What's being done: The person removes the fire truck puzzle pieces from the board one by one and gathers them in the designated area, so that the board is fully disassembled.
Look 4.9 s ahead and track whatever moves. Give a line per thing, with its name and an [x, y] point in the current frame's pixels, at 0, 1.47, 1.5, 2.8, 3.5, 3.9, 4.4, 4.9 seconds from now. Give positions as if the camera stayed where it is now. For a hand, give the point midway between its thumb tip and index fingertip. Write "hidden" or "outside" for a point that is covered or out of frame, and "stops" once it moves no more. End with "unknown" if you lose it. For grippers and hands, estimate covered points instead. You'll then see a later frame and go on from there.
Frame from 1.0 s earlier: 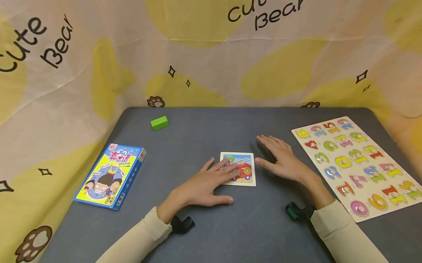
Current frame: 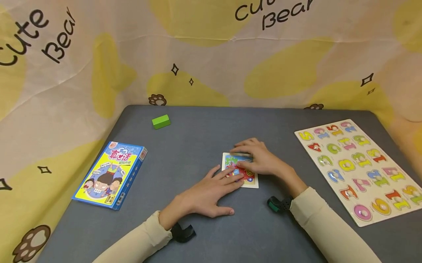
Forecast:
blue and green corner puzzle piece: [230, 160] [230, 160] [230, 160] [230, 160] [230, 160] [230, 160] [230, 160] [235, 142]
right hand: [232, 159] [228, 160] [228, 160] [228, 160] [229, 159] [227, 160] [226, 160] [232, 143]

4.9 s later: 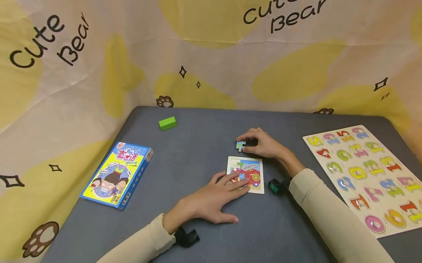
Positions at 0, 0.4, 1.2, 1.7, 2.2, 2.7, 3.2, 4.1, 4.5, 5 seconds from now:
blue and green corner puzzle piece: [241, 145] [245, 137] [243, 128] [240, 123] stops
right hand: [238, 146] [243, 137] [243, 127] [242, 123] [242, 121] [246, 122] [244, 154] [243, 165] stops

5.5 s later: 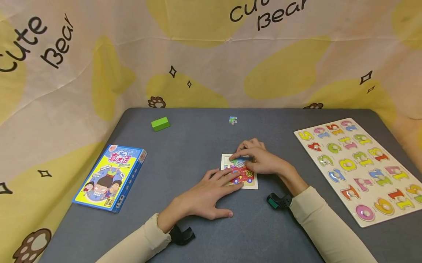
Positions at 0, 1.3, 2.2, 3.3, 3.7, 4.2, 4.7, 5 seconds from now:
blue sky edge puzzle piece with two tabs: [239, 161] [239, 158] [249, 135] [250, 122] stops
right hand: [236, 162] [236, 160] [246, 135] [251, 122] [250, 120] [250, 119] [252, 118] [254, 123]

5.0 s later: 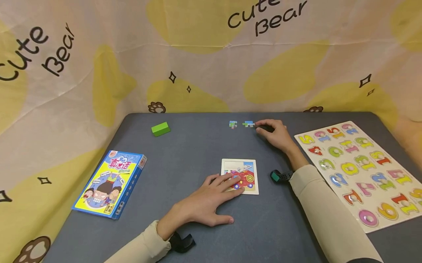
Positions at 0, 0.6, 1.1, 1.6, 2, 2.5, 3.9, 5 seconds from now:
blue corner puzzle piece with ladder and red tab: [249, 166] [249, 166] [249, 166] [250, 167] [250, 167] [250, 165] [250, 164] [260, 136]
right hand: [254, 127] [253, 150] [245, 172] [246, 172] [245, 172] [244, 167] [245, 166] [258, 136]

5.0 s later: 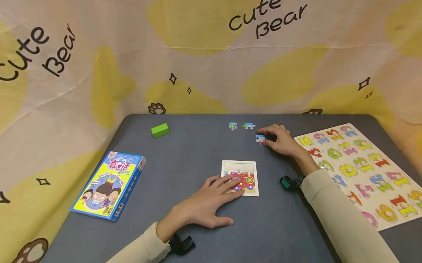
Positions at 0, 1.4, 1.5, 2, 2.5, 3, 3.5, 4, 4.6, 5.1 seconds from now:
blue corner puzzle piece with ladder and red tab: [260, 138] [264, 127] stops
right hand: [258, 137] [261, 126] [261, 126] [263, 124] [247, 148] [235, 170] [234, 174] [229, 175] stops

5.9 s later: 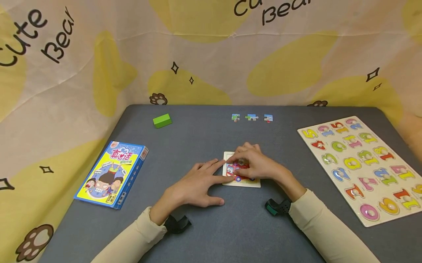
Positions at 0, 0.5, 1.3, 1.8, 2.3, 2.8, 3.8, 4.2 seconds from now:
red truck cab puzzle piece: [231, 168] [232, 167] [240, 155] [238, 134] [238, 133] [237, 132] stops
right hand: [228, 168] [228, 168] [237, 155] [236, 135] [240, 133] [237, 132] [239, 140] [241, 164]

